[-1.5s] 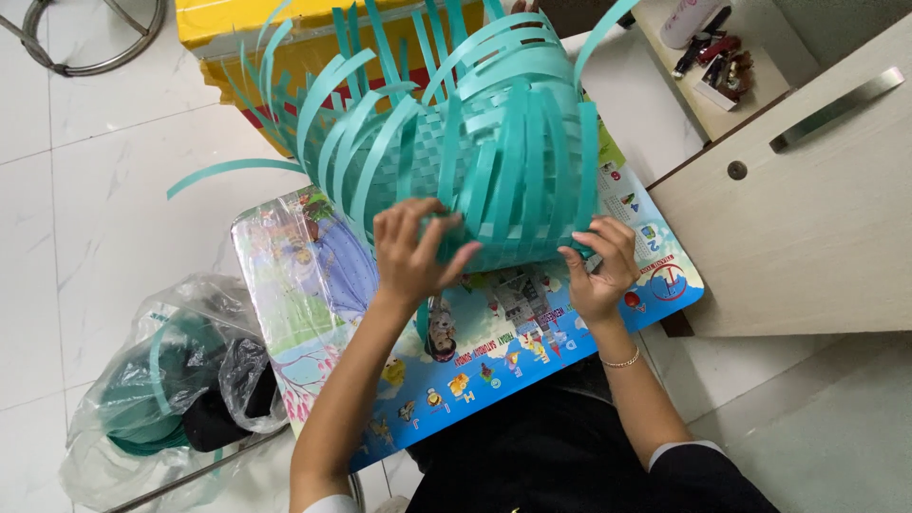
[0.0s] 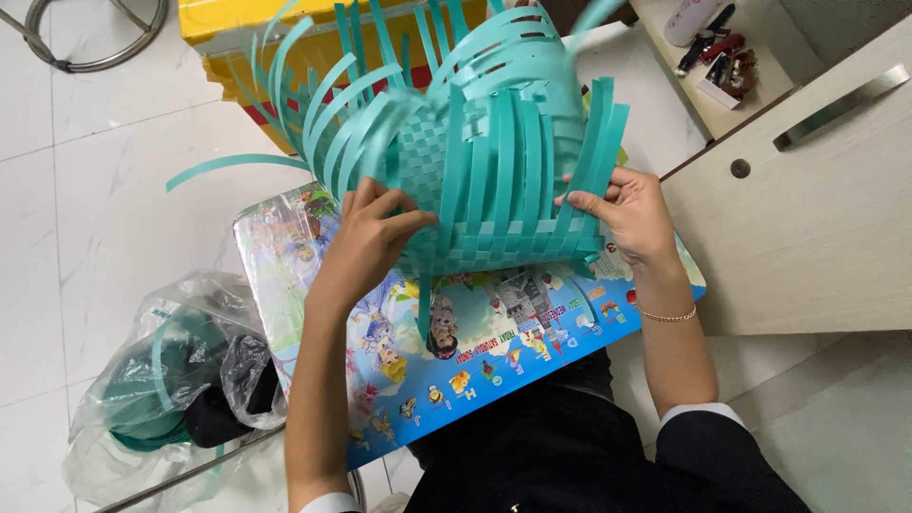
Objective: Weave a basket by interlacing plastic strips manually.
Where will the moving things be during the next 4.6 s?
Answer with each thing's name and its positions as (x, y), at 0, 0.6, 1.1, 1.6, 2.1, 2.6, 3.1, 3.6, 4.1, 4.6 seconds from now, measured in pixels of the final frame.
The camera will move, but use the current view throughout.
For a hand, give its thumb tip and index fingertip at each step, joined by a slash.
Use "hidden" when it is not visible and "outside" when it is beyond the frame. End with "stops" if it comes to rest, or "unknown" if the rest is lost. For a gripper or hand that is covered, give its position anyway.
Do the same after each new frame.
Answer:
left hand: (420, 221)/(430, 232) (441, 252)/(438, 250) (446, 258)/(446, 248) (457, 271)/(454, 257) (453, 270)/(454, 260) (448, 278)/(437, 269) (432, 277)/(429, 272) (433, 273)/(433, 272) (428, 287)/(433, 286) (427, 282)/(431, 278)
right hand: (560, 192)/(568, 174) (556, 193)/(562, 174) (552, 193)/(559, 182) (560, 196)/(568, 187) (560, 206)/(565, 189) (563, 214)/(564, 194) (565, 219)/(565, 202) (587, 231)/(585, 210) (585, 223)/(591, 216) (557, 267)/(590, 221)

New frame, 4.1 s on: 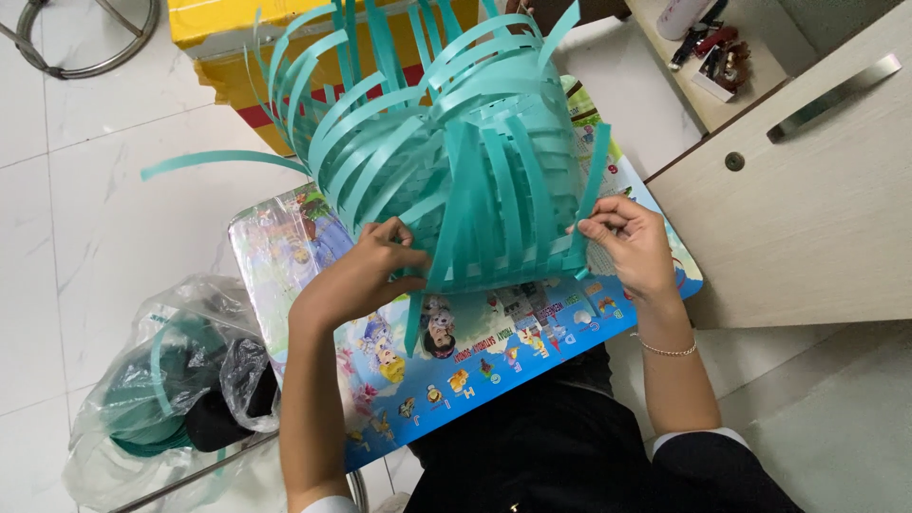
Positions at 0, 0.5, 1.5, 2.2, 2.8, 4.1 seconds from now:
left hand: (422, 287)/(426, 285) (421, 282)/(424, 278) (422, 278)/(428, 274) (423, 285)/(433, 271) (417, 275)/(423, 264) (421, 280)/(425, 275)
right hand: (576, 219)/(583, 212) (548, 263)/(580, 217) (543, 269)/(568, 227) (527, 271)/(567, 223) (518, 269)/(565, 225) (465, 276)/(509, 232)

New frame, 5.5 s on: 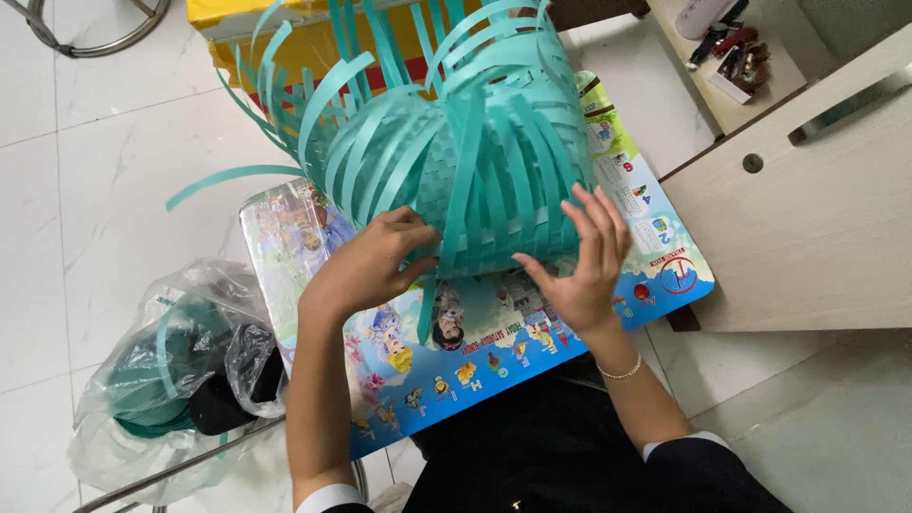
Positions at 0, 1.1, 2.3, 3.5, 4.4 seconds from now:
left hand: (429, 264)/(437, 253) (428, 266)/(443, 225) (491, 252)/(462, 200) (452, 286)/(494, 240) (456, 291)/(486, 247)
right hand: (514, 253)/(561, 205) (540, 260)/(579, 235) (542, 259)/(580, 235) (544, 260)/(545, 238) (542, 264)/(542, 246)

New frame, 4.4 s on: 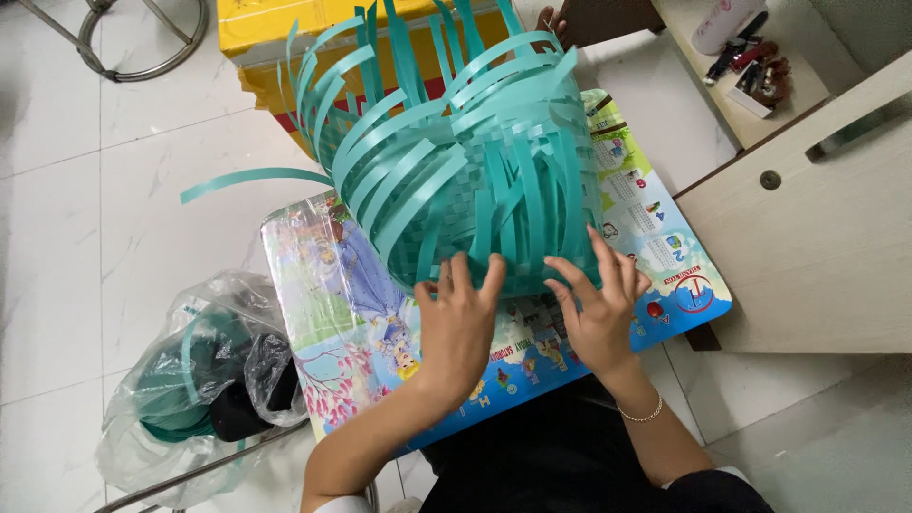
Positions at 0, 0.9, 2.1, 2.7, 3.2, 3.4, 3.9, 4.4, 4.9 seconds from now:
left hand: (465, 301)/(495, 258) (442, 289)/(463, 261) (453, 274)/(465, 253) (505, 266)/(495, 261) (547, 241)/(551, 217) (551, 242)/(547, 228) (557, 251)/(554, 249) (556, 255)/(566, 258) (541, 239)/(544, 242)
right hand: (549, 275)/(549, 257) (575, 241)/(570, 219) (619, 224)/(612, 222) (558, 235)/(569, 225) (562, 233)/(586, 232) (566, 234)/(582, 226) (575, 230)/(578, 222) (558, 227)/(559, 214) (573, 245)/(569, 252)

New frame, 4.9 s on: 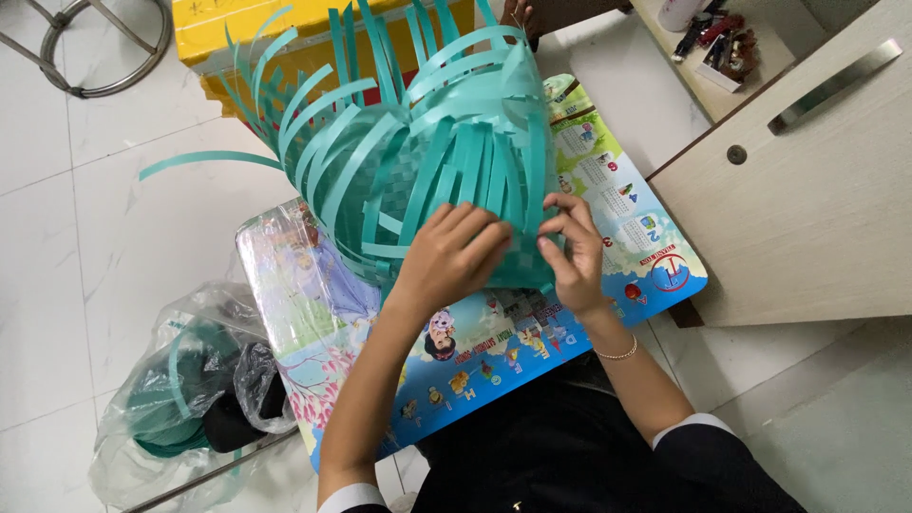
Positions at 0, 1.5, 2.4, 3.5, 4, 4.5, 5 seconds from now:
left hand: (507, 232)/(509, 234) (474, 225)/(485, 198) (493, 239)/(490, 244) (479, 222)/(497, 221) (487, 221)/(493, 217) (483, 222)/(485, 213) (475, 230)/(478, 228)
right hand: (541, 235)/(539, 242) (515, 224)/(517, 211) (510, 224)/(513, 217) (497, 253)/(514, 224) (498, 260)/(521, 235) (504, 233)/(512, 209) (475, 240)/(469, 224)

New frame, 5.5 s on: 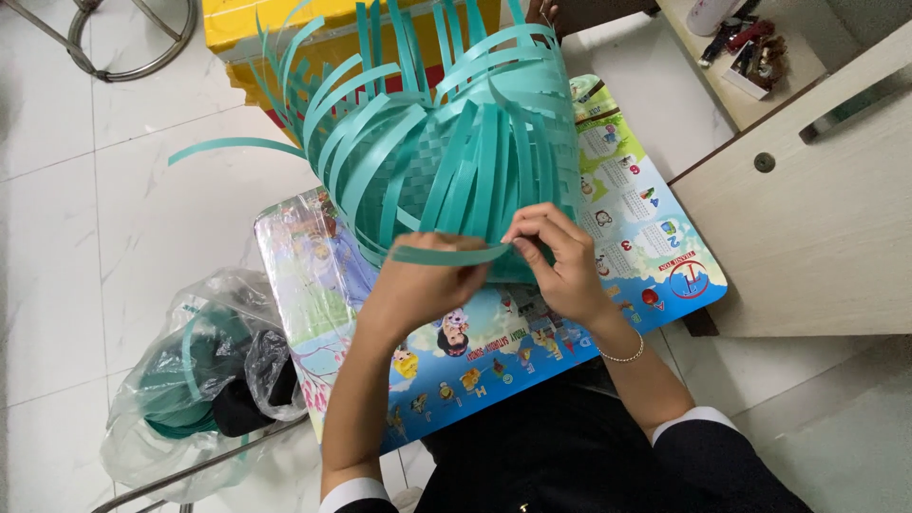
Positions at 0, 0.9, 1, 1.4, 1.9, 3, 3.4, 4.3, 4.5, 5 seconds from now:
left hand: (485, 266)/(476, 278) (494, 230)/(494, 218) (486, 247)/(492, 237) (486, 257)/(486, 273) (477, 220)/(484, 223) (457, 222)/(467, 175) (454, 214)/(464, 174) (448, 214)/(458, 194) (460, 217)/(471, 209) (462, 256)/(460, 261)
right hand: (515, 231)/(502, 240) (510, 248)/(508, 251) (514, 239)/(515, 250) (496, 225)/(500, 230) (485, 247)/(495, 237) (494, 231)/(502, 247) (487, 235)/(493, 239) (494, 237)/(494, 242) (494, 231)/(497, 240) (498, 210)/(515, 234)

